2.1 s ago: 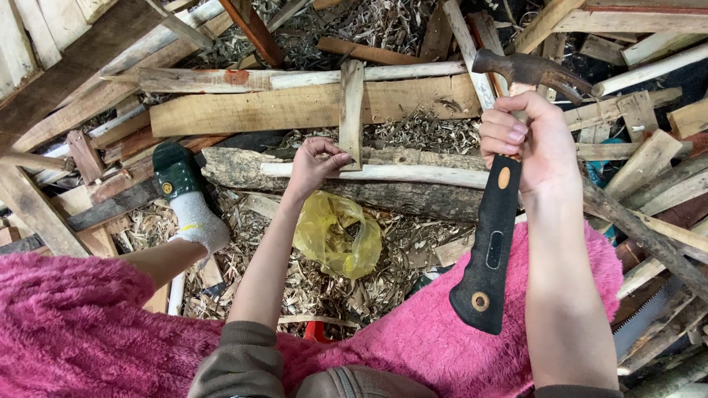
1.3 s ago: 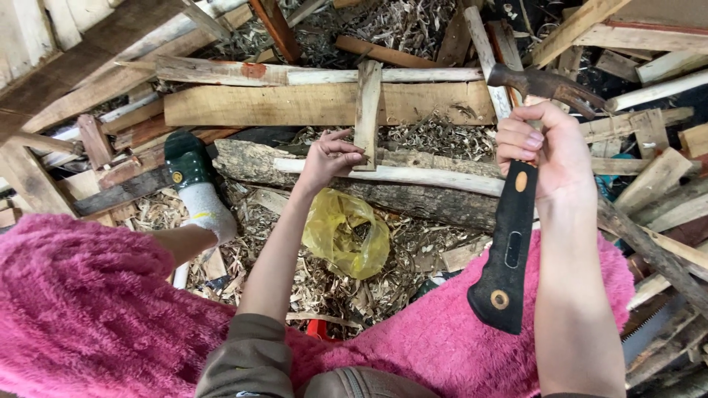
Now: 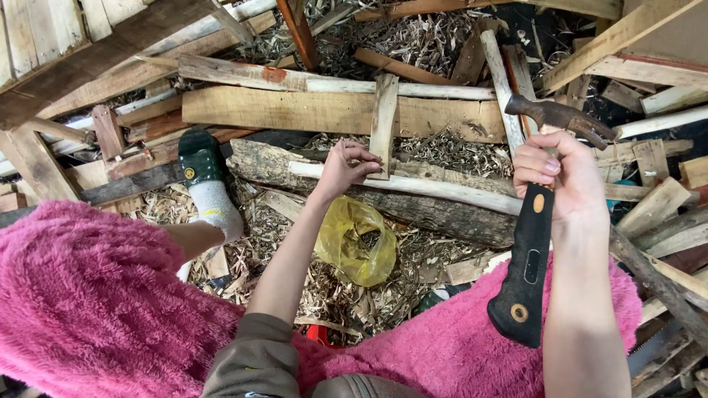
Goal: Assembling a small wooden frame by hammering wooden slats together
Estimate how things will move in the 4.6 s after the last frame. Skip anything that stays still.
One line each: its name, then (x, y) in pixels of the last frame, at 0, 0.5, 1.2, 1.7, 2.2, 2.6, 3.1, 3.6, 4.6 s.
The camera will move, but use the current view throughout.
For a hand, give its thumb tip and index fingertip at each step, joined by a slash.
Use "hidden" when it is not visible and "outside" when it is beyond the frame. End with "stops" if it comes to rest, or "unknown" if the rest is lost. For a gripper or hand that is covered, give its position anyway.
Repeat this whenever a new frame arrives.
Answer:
claw hammer with black and orange handle: (538, 210) (485, 220) (408, 237) (402, 226) (405, 229) (409, 219) (382, 204) (410, 218) (420, 213)
left hand: (379, 165)/(376, 163) (379, 171)/(371, 164) (385, 167)/(377, 162) (389, 166)/(384, 164) (390, 166)/(386, 163) (384, 166)/(379, 163) (393, 165)/(388, 161) (389, 166)/(382, 161) (386, 161)/(380, 160)
right hand: (539, 139)/(553, 145) (474, 147)/(469, 158) (386, 180)/(396, 147) (376, 174)/(379, 148) (379, 176)/(379, 157) (385, 168)/(381, 154) (370, 153)/(375, 151) (374, 156)/(392, 137) (385, 157)/(394, 148)

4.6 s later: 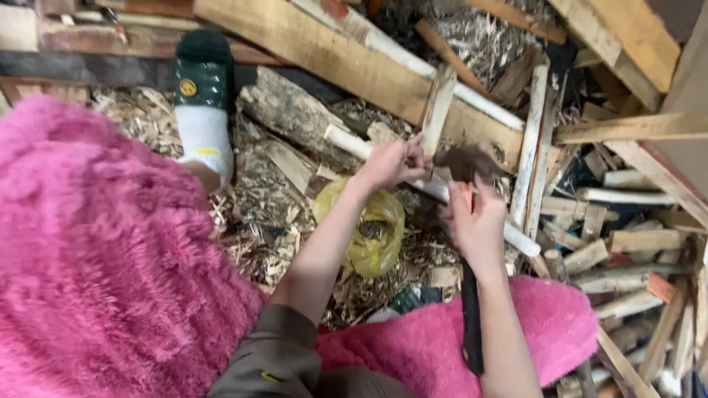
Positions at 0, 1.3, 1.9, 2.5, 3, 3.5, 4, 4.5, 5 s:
right hand: (453, 186)/(458, 177) (447, 192)/(451, 182) (460, 190)/(469, 170) (468, 191)/(490, 170) (464, 194)/(481, 170) (463, 193)/(479, 172) (461, 191)/(471, 171) (458, 186)/(476, 169) (456, 189)/(457, 166)

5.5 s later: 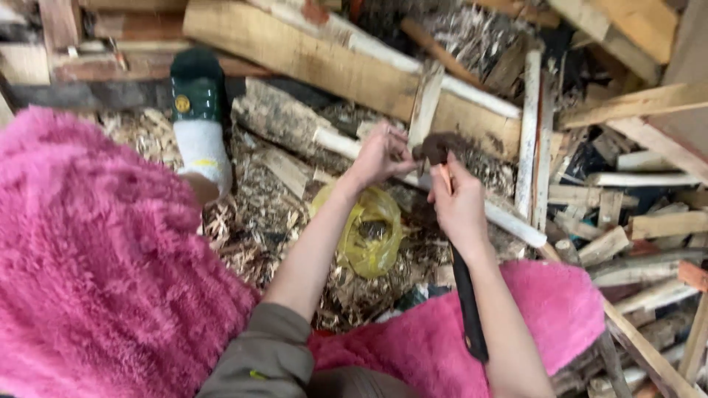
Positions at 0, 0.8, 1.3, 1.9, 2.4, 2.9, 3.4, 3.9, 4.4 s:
claw hammer with black and orange handle: (456, 243) (455, 245) (456, 247) (456, 247) (451, 250) (465, 263) (467, 272) (461, 264) (458, 253)
left hand: (412, 169)/(407, 164) (408, 169)/(404, 163) (407, 171)/(404, 163) (410, 175)/(407, 165) (408, 174)/(402, 168) (416, 181)/(416, 152) (411, 178)/(408, 169) stops
right hand: (437, 172)/(442, 155) (437, 173)/(442, 157) (438, 173)/(443, 158) (436, 175)/(442, 152) (433, 180)/(438, 166) (470, 191)/(478, 179) (463, 201)/(486, 174) (439, 193)/(437, 173) (445, 180)/(450, 155)

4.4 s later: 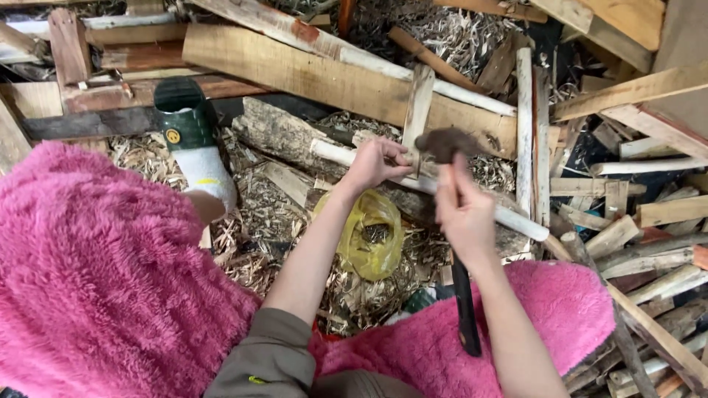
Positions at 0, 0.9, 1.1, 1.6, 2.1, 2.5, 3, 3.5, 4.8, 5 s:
claw hammer with black and orange handle: (457, 243) (447, 245) (448, 248) (451, 244) (454, 250) (446, 249) (447, 246) (446, 248) (491, 331) (484, 352)
left hand: (409, 174)/(406, 166) (406, 172)/(404, 165) (406, 172)/(404, 167) (407, 170)/(401, 167) (410, 172)/(406, 163) (409, 172)/(402, 165) (405, 170)/(400, 166) (408, 175)/(401, 169) (407, 162)/(417, 144) (395, 156)/(407, 140)
right hand: (439, 175)/(442, 151) (429, 183)/(433, 159) (429, 185)/(433, 161) (430, 186)/(439, 165) (435, 187)/(444, 160) (429, 184)/(424, 174) (428, 186)/(421, 177) (431, 180)/(426, 168) (527, 271)/(557, 259) (530, 304)/(549, 300)

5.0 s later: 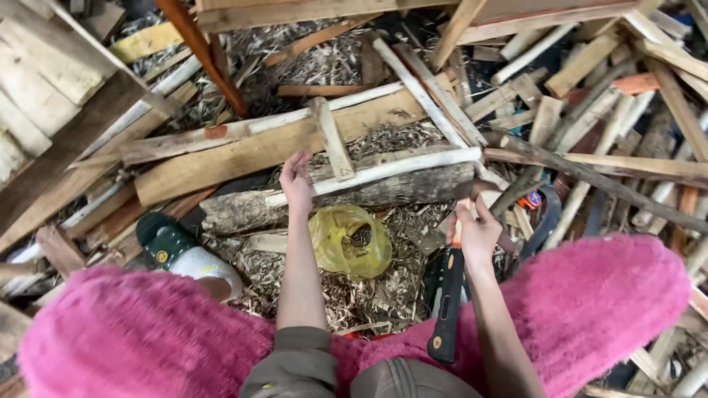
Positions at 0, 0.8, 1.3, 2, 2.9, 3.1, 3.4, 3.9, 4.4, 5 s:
claw hammer with black and orange handle: (454, 263) (449, 251) (423, 258) (421, 272) stops
H-shaped wooden frame of two white sticks and a slat: (332, 139) (332, 139) (332, 139) (332, 139) (332, 139) (332, 139) (332, 139) (347, 141) (350, 133) (351, 124)
flat grey-brown rectangular board: hidden (506, 209) (506, 209) (481, 235) (406, 126) (303, 122) (272, 140) (249, 137) (222, 173) (332, 152)
left hand: (303, 168)/(302, 152) (307, 164)/(309, 158) (320, 161)/(321, 159) (316, 166)/(318, 162) (395, 149)/(382, 142) (296, 140)/(287, 138) (269, 155)/(260, 157) (243, 153)/(240, 160) (228, 173)/(232, 174) (327, 167)/(326, 160)
right hand: (461, 206)/(476, 194) (468, 215)/(488, 208) (436, 226)/(469, 210) (473, 251)/(478, 259) (437, 165)/(424, 166) (405, 191)/(403, 185) (365, 196)/(353, 159) (361, 174)/(354, 148) (370, 165)/(363, 143) (364, 165)/(361, 140)

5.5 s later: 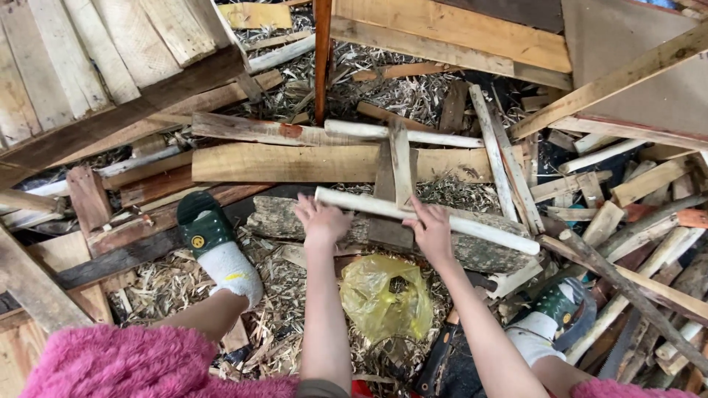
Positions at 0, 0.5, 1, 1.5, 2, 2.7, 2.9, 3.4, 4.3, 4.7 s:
claw hammer with black and orange handle: (446, 337) (446, 337) (446, 337) (446, 337) (446, 337) (435, 347) (433, 343) (448, 346) hidden hidden
H-shaped wooden frame of two white sticks and a slat: (402, 166) (399, 172) (393, 175) (391, 174) (387, 181) (385, 187) (383, 186) (389, 177) stops
flat grey-brown rectangular board: (388, 196) (388, 196) (402, 201) (399, 203) stops
left hand: (353, 211)/(330, 213) (377, 216)/(371, 196) (376, 227)/(366, 206) (372, 229)/(364, 211) (364, 193)/(356, 196) (386, 193)/(378, 187) (380, 194)/(372, 182) (367, 212)/(361, 204) (402, 222)/(374, 196) (400, 223)/(375, 197)
right hand: (404, 220)/(411, 195) (413, 237)/(423, 238) (410, 244)/(402, 249) (401, 246)/(392, 253) (440, 299)/(442, 316) (439, 323)/(481, 317) (438, 322)/(459, 319) (489, 246)/(493, 229) (405, 234)/(407, 224) (407, 234)/(408, 226)

